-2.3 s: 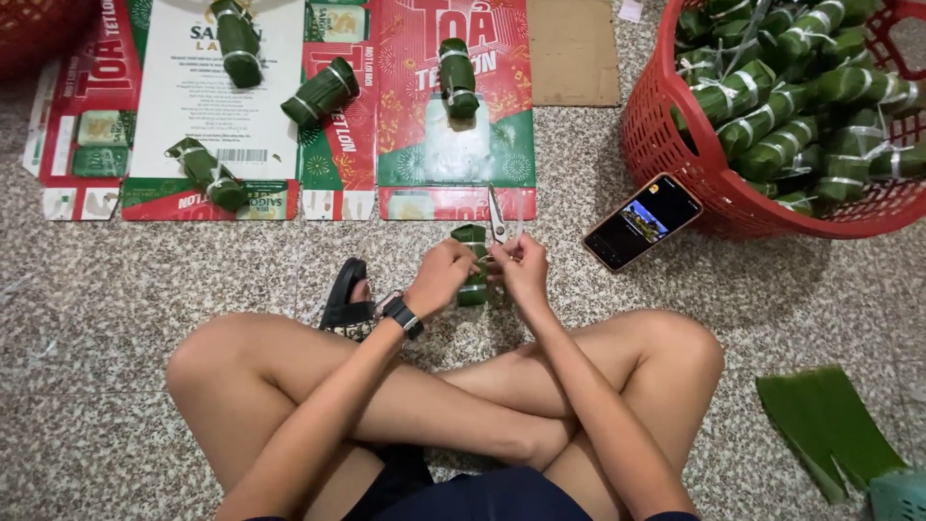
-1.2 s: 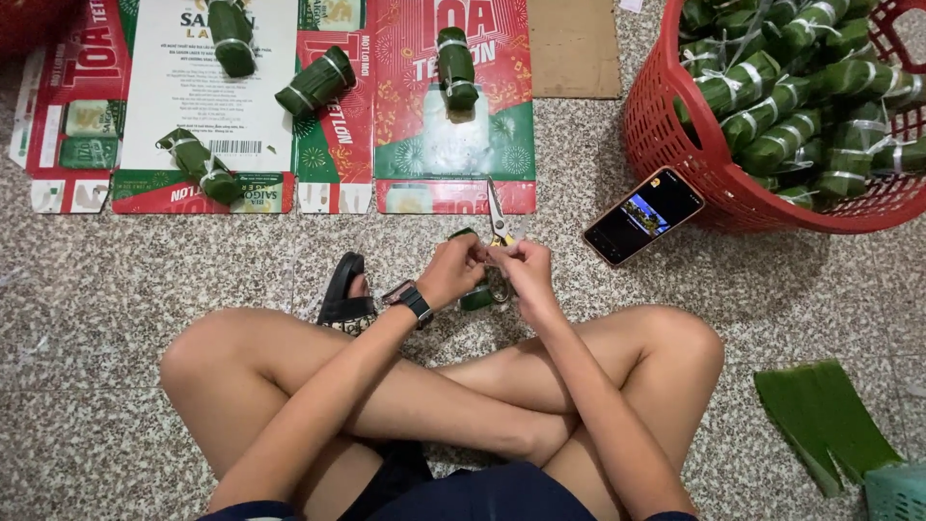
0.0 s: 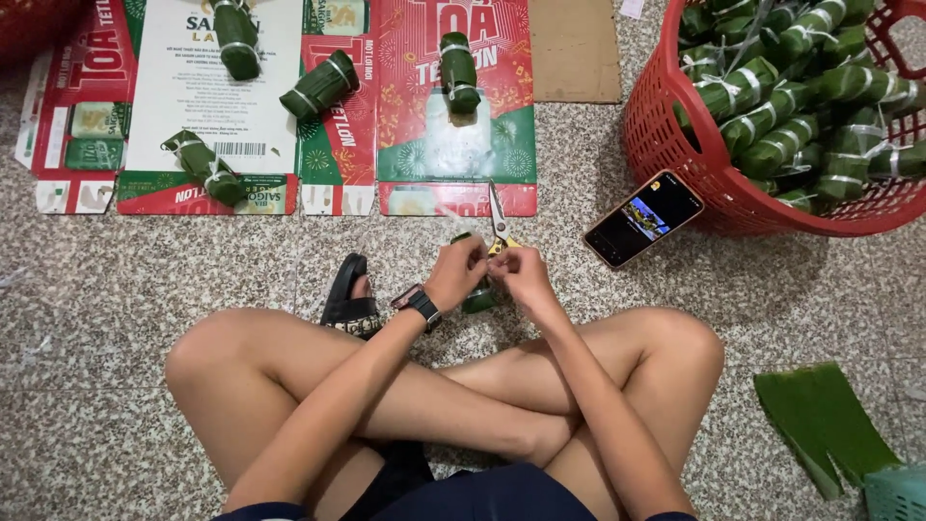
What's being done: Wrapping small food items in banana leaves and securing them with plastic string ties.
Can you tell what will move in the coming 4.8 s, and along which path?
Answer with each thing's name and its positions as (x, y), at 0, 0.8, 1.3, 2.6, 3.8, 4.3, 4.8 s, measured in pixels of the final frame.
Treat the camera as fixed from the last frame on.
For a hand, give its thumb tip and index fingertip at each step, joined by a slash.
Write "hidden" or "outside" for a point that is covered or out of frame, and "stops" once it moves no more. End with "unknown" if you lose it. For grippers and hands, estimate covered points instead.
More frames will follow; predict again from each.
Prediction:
banana leaf parcel tied with string: (475, 274) (471, 270) (473, 276) (471, 272) (484, 236) stops
short clear plastic string: (488, 260) (488, 257) (482, 254) (487, 258) (476, 260) (470, 266) (469, 270)
left hand: (482, 259)/(482, 261) (478, 265)/(485, 262) (475, 256)/(479, 255) (478, 268)/(481, 269) (490, 253)/(465, 247) (496, 252)/(477, 237) (485, 247)/(471, 234)
right hand: (485, 268)/(488, 263) (485, 271)/(485, 266) (477, 265)/(481, 267) (486, 260)/(490, 259) (477, 265)/(476, 276) (483, 279)/(461, 291) (479, 290)/(455, 303)

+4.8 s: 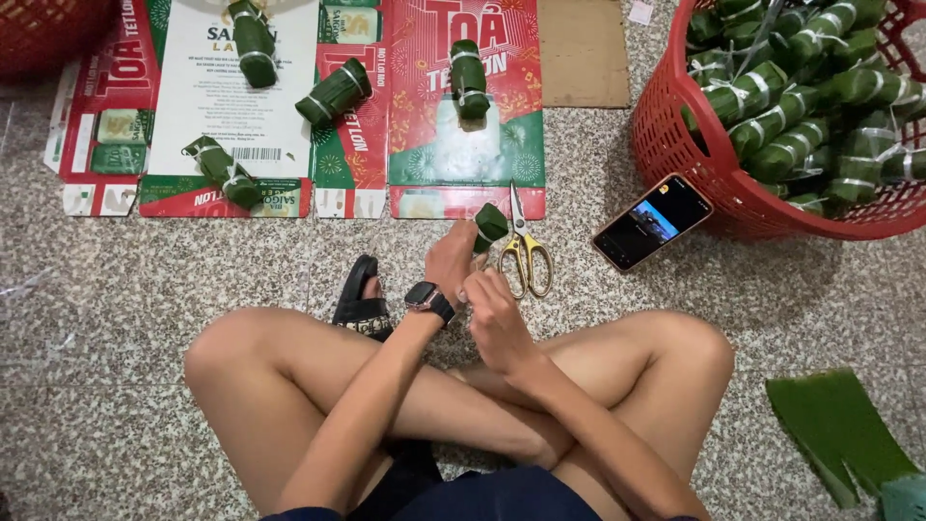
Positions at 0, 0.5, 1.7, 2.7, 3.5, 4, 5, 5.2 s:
banana leaf parcel tied with string: (488, 232) (468, 272) (460, 274) stops
gold-handled scissors: (522, 242) hidden (519, 243) (494, 278) (496, 287) (491, 294) (514, 272) (514, 272)
short clear plastic string: (473, 272) (482, 233) (474, 255) (451, 239) (486, 245) (486, 247) (466, 220) (460, 218)
left hand: (489, 249)/(475, 236) (477, 254)/(476, 247) (484, 263)/(476, 253) (445, 220)/(447, 214) (486, 258)/(490, 252) (489, 260)/(490, 256) (463, 224)/(467, 218) (454, 219)/(456, 215)
right hand: (482, 292)/(459, 305) (493, 241)/(486, 239) (510, 270)/(541, 253) (501, 304)/(524, 280) (486, 308)/(524, 286) (476, 314)/(522, 296) (512, 284)/(469, 254) (479, 273)/(450, 263)

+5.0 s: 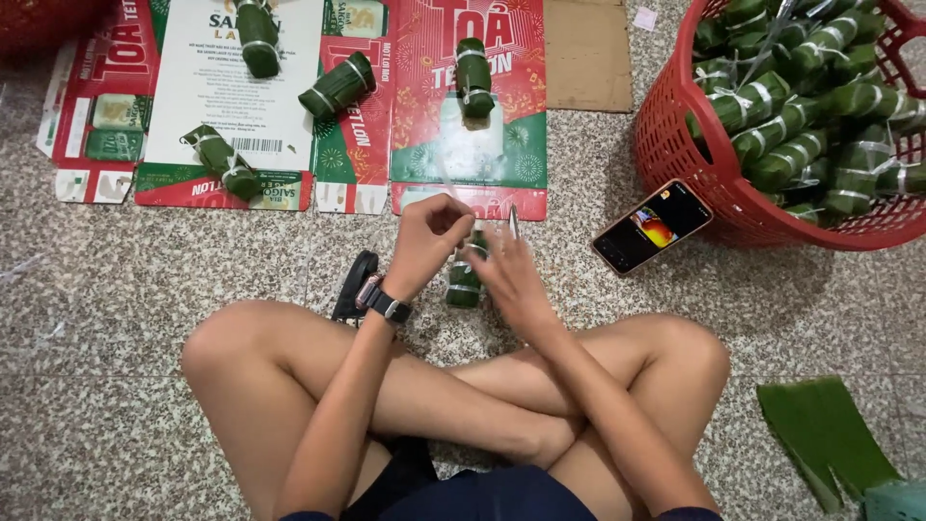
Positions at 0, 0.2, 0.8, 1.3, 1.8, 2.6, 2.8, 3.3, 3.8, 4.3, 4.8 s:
banana leaf parcel tied with string: (467, 271) (466, 271) (721, 176) hidden hidden hidden hidden hidden hidden hidden hidden
long clear plastic string: hidden hidden hidden hidden hidden (68, 191) (56, 156) (457, 247) (425, 205) (348, 178) (456, 272)
short clear plastic string: (475, 217) (469, 215) (339, 167) (302, 200) hidden hidden hidden hidden hidden hidden hidden
left hand: (471, 221)/(475, 216) (462, 216)/(465, 212) (381, 176)/(380, 179) (279, 162)/(286, 165) (263, 315)/(244, 310) (78, 193)/(80, 208) outside/(42, 127) (468, 232)/(465, 226) (437, 217)/(435, 210) (142, 103)/(138, 109) (436, 238)/(479, 204)
right hand: (515, 283)/(473, 252) (483, 271)/(454, 261) (756, 167)/(731, 138) (552, 272)/(555, 265) (514, 291)/(527, 283) (512, 292)/(525, 283) (508, 286)/(523, 282) (478, 263)/(469, 245) (506, 254)/(504, 258) (522, 246)/(518, 249) (469, 283)/(467, 278)

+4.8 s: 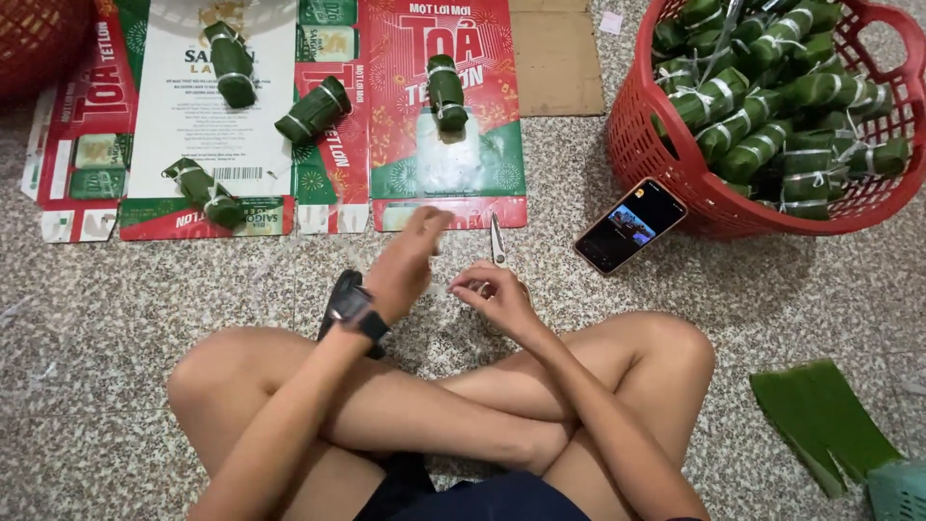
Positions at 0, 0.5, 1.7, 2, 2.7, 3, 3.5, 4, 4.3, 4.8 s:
long clear plastic string: (441, 282) (462, 269) (474, 267) (478, 267) (469, 269) (468, 275) (463, 280) (478, 267) (477, 281) (480, 285)
left hand: (418, 250)/(457, 215) (451, 267)/(468, 252) (475, 276)/(475, 276) (472, 272)/(476, 277) (456, 272)/(463, 272) (463, 278)/(460, 291) (454, 275)/(452, 281) (475, 281)/(472, 274) (459, 280)/(473, 279) (469, 290)/(470, 292)
right hand: (455, 293)/(453, 288) (461, 278)/(465, 270) (482, 261)/(503, 248) (483, 257)/(500, 244) (467, 275)/(463, 260) (467, 276)/(464, 273) (467, 287)/(461, 288) (485, 267)/(475, 265) (478, 295)/(466, 279) (478, 303)/(471, 305)

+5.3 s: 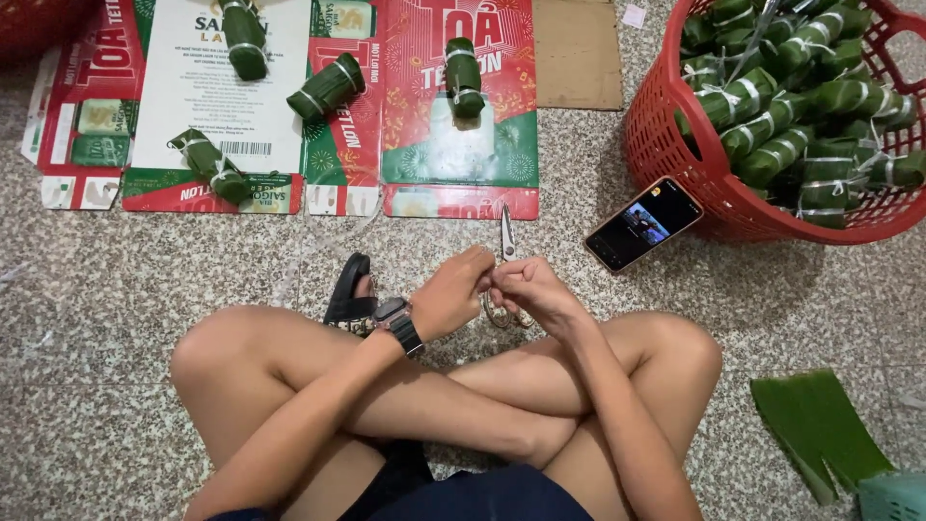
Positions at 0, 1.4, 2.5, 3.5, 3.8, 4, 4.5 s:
long clear plastic string: (491, 276) (477, 269) (492, 257) (497, 275) (504, 286) (507, 286) (512, 301)
left hand: (478, 278)/(488, 283) (472, 255)/(471, 265) (488, 250)/(492, 250) (491, 261)/(500, 255) (495, 266)/(502, 261) (498, 270)/(501, 263) (501, 281)/(500, 282)
right hand: (490, 272)/(487, 284) (481, 266)/(479, 265) (493, 253)/(495, 245) (500, 267)/(515, 260) (501, 271)/(513, 262) (503, 268)/(514, 259) (503, 285)/(509, 273)

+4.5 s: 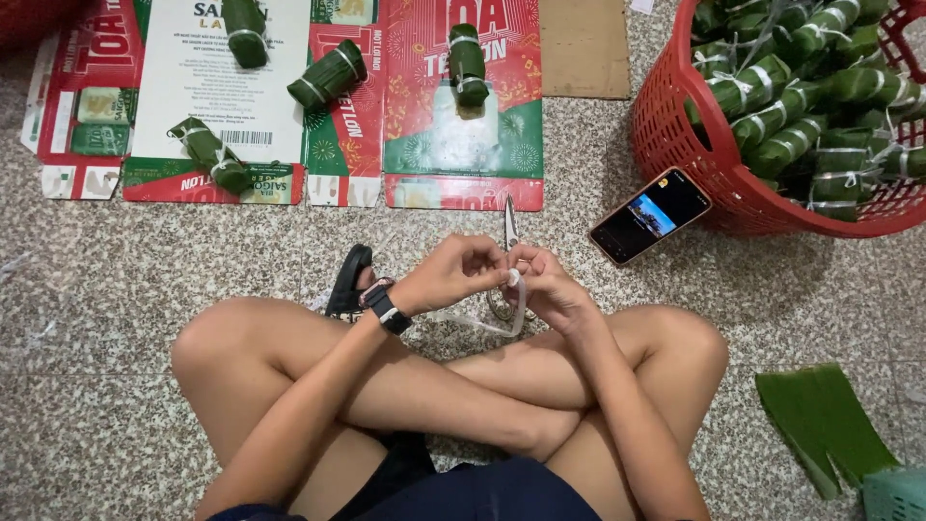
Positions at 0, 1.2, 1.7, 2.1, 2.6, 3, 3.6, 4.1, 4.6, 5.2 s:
long clear plastic string: (515, 297) (502, 292) (488, 309) (509, 269) (512, 257) (474, 233) (456, 264) (495, 262) (479, 263) (460, 234)
left hand: (504, 277)/(503, 278) (486, 264)/(487, 268) (470, 239)/(477, 231) (502, 252)/(497, 247) (503, 268)/(497, 267) (448, 200)/(436, 206) (454, 200)/(441, 200) (493, 257)/(501, 268) (458, 258)/(453, 262) (452, 91)/(396, 60)
right hand: (506, 281)/(512, 269) (494, 273)/(500, 255) (492, 266)/(491, 291) (512, 246)/(501, 264) (538, 233)/(524, 252) (505, 266)/(524, 306) (445, 324)/(473, 358) (492, 278)/(501, 294) (492, 268)/(501, 288) (475, 254)/(482, 267)

